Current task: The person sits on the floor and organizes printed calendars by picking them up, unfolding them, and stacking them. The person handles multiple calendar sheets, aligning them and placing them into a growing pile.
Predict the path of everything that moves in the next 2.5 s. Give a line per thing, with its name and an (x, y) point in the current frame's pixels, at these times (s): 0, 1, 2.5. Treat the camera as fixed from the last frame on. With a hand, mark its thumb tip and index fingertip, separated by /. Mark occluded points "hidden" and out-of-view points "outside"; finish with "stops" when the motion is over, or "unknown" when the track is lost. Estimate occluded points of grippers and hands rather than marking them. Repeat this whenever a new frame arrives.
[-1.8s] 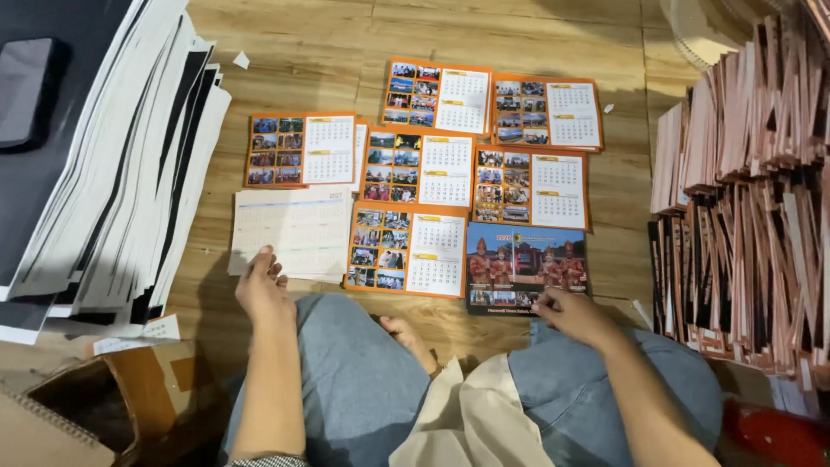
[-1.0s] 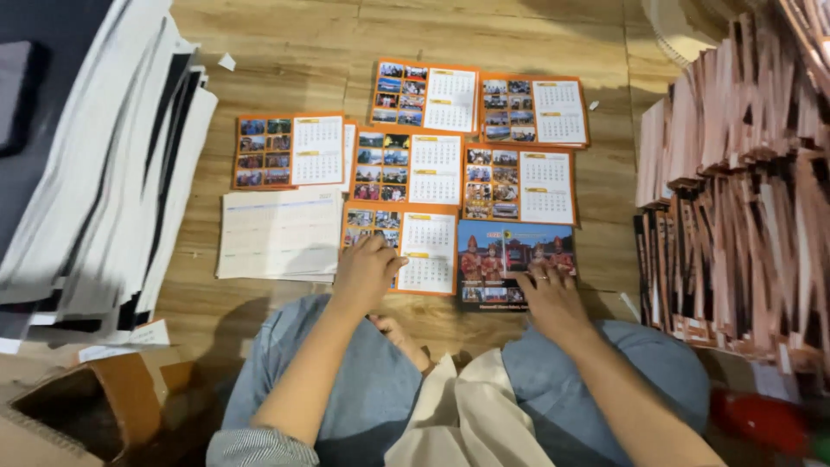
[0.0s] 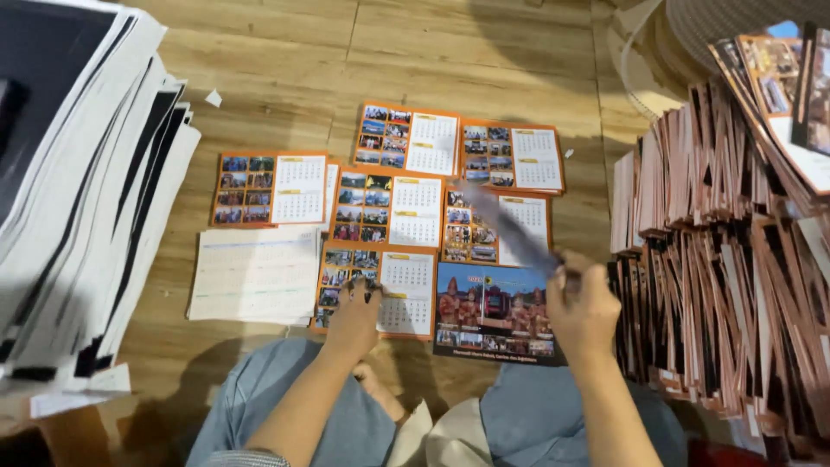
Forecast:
blue calendar cover sheet: (512, 233) (735, 299) (535, 209)
left hand: (368, 332)/(376, 295) (455, 312)/(445, 252) (465, 253)/(467, 254)
right hand: (554, 278)/(561, 278) (622, 247)/(634, 243) (533, 245)/(521, 216)

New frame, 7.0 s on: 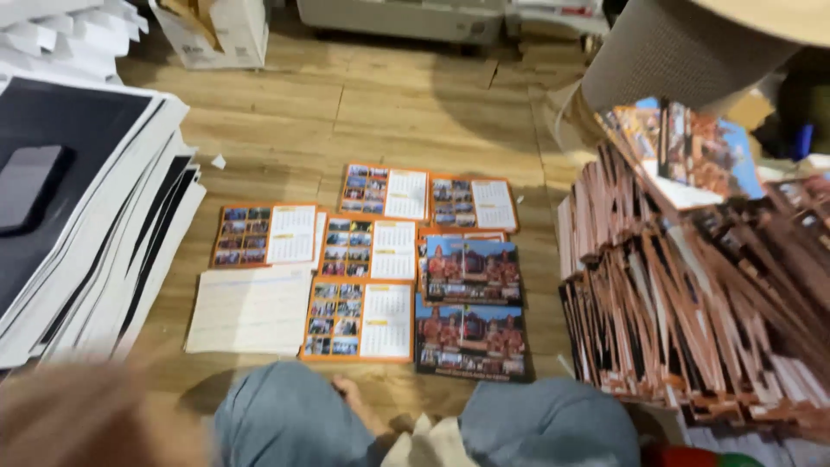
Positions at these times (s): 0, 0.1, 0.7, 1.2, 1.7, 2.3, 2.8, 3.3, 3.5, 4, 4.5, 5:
blue calendar cover sheet: (472, 270) (472, 270) (468, 267) (526, 230) (504, 226) (556, 220) (553, 221) (554, 222) (555, 222) (556, 220) (445, 268) (463, 230)
left hand: (311, 443)/(286, 395) (269, 347)/(248, 310) (267, 363)/(264, 369) (264, 360)/(259, 371) (264, 364)/(259, 371) (261, 364)/(258, 371) (264, 361)/(261, 367) (265, 360)/(263, 368) (265, 359)/(263, 366) (263, 360)/(260, 368) stops
right hand: (694, 466)/(677, 405) (607, 357)/(596, 310) (475, 309)/(469, 293) (527, 280)/(544, 277) (528, 277)/(543, 264) (564, 270)/(564, 272) (562, 268)/(560, 269) (564, 267)/(562, 268) (565, 267)/(563, 268) (566, 265)/(565, 264) (453, 303)/(444, 288) (477, 283)/(472, 263)

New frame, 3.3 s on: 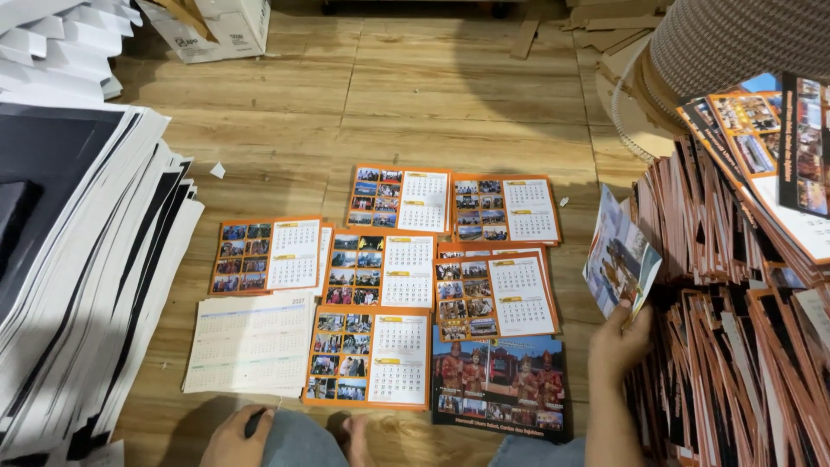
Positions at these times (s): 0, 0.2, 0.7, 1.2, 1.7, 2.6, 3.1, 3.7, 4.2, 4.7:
blue calendar cover sheet: (620, 257) (621, 258) (624, 258) (474, 299) (495, 265) (503, 288) (558, 254) (638, 255) (604, 243) (641, 232)
left hand: (269, 408)/(271, 411) (269, 407)/(270, 410) (268, 407)/(268, 410) (270, 406)/(267, 411) (268, 410)/(267, 410) (270, 408)/(269, 411) (272, 400)/(265, 397) (457, 274)/(461, 257) (461, 252)/(472, 231) (470, 270)/(487, 255)
right hand: (628, 304)/(625, 302) (630, 304)/(627, 302) (632, 304)/(631, 300) (485, 336)/(475, 316) (514, 319)/(507, 302) (484, 325)/(488, 316) (549, 297)/(555, 287) (610, 294)/(625, 285) (585, 284)/(621, 269) (620, 286)/(614, 286)

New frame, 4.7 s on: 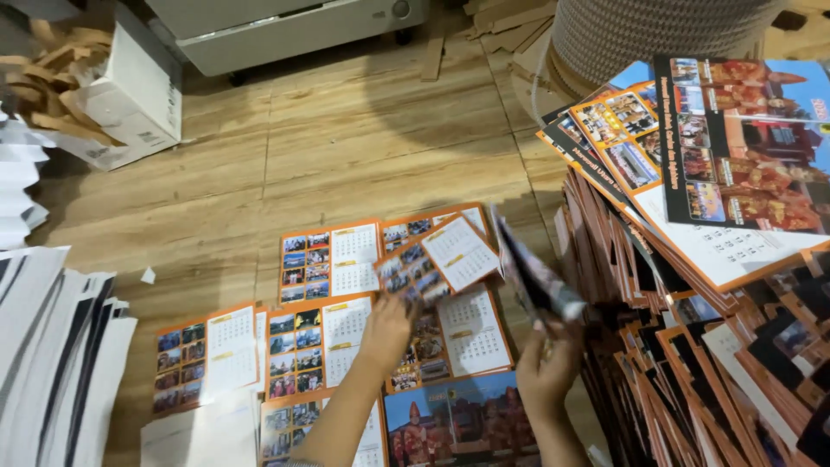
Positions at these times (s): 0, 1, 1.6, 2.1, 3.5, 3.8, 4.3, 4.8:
blue calendar cover sheet: (534, 270) (414, 391) (419, 385) (434, 358) (516, 289) (508, 282) (443, 312) (508, 280)
orange calendar page: (438, 262) (452, 348) (452, 348) (452, 348) hidden hidden hidden (440, 355)
left hand: (404, 327)/(417, 306) outside/(299, 453) outside outside (317, 464)/outside (400, 394)/(407, 363) (402, 345)/(412, 330) (407, 402)/(410, 381)
right hand: (541, 326)/(538, 325) (416, 427)/(397, 407) (431, 431)/(400, 406) (437, 412)/(403, 369) (519, 347)/(527, 318) (526, 346)/(518, 319) (476, 354)/(468, 337) (518, 335)/(518, 325)

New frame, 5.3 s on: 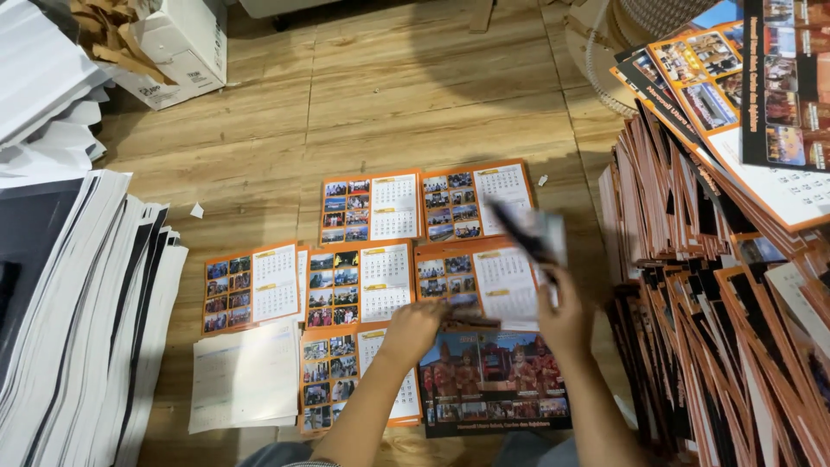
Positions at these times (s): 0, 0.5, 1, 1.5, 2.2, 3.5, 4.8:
blue calendar cover sheet: (525, 236) (559, 222) (569, 225) (583, 222) (534, 227) (446, 305) (437, 316)
left hand: (435, 314)/(444, 311) (469, 319)/(471, 289) (462, 338)/(466, 308) (448, 313)/(456, 312) (327, 428)/(337, 370) (397, 326)/(386, 294) (406, 340)/(416, 345)
right hand: (542, 286)/(545, 271) (567, 272)/(571, 267) (575, 271)/(584, 268) (581, 271)/(594, 269) (547, 280)/(555, 276) (460, 334)/(461, 324) (440, 347)/(451, 339)

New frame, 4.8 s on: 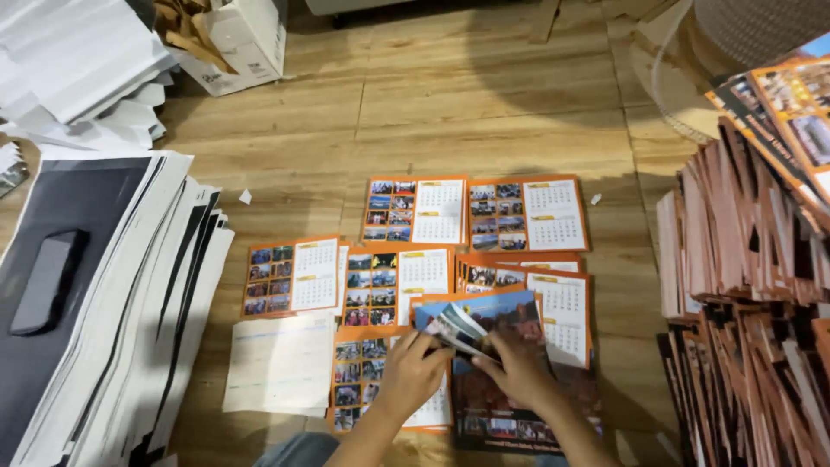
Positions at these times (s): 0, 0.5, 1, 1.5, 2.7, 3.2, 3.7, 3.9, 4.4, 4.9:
blue calendar cover sheet: (475, 327) (477, 317) (481, 319) (478, 307) (450, 339) (448, 322) (439, 363) (437, 356) (464, 366) (461, 367)
orange calendar page: (415, 211) (415, 211) (407, 204) (340, 186) hidden hidden hidden hidden hidden hidden
orange calendar page: (290, 276) (290, 276) (290, 276) (290, 276) (290, 279) (286, 265) (412, 331) (418, 359) hidden hidden
left hand: (443, 348)/(452, 354) (412, 242)/(421, 222) (386, 241)/(395, 233) (349, 241)/(337, 239) (334, 306)/(321, 311) (323, 283)/(317, 293) (425, 436)/(438, 423) (394, 387)/(405, 373) (431, 413)/(434, 407) (321, 407)/(291, 378)
right hand: (474, 358)/(485, 352) (483, 357)/(485, 345) (489, 358)/(489, 343) (492, 344)/(503, 299) (466, 375)/(462, 365) (478, 352)/(480, 348) (460, 390)/(443, 387) (456, 384)/(449, 375) (468, 424)/(445, 380) (465, 409)/(444, 383)

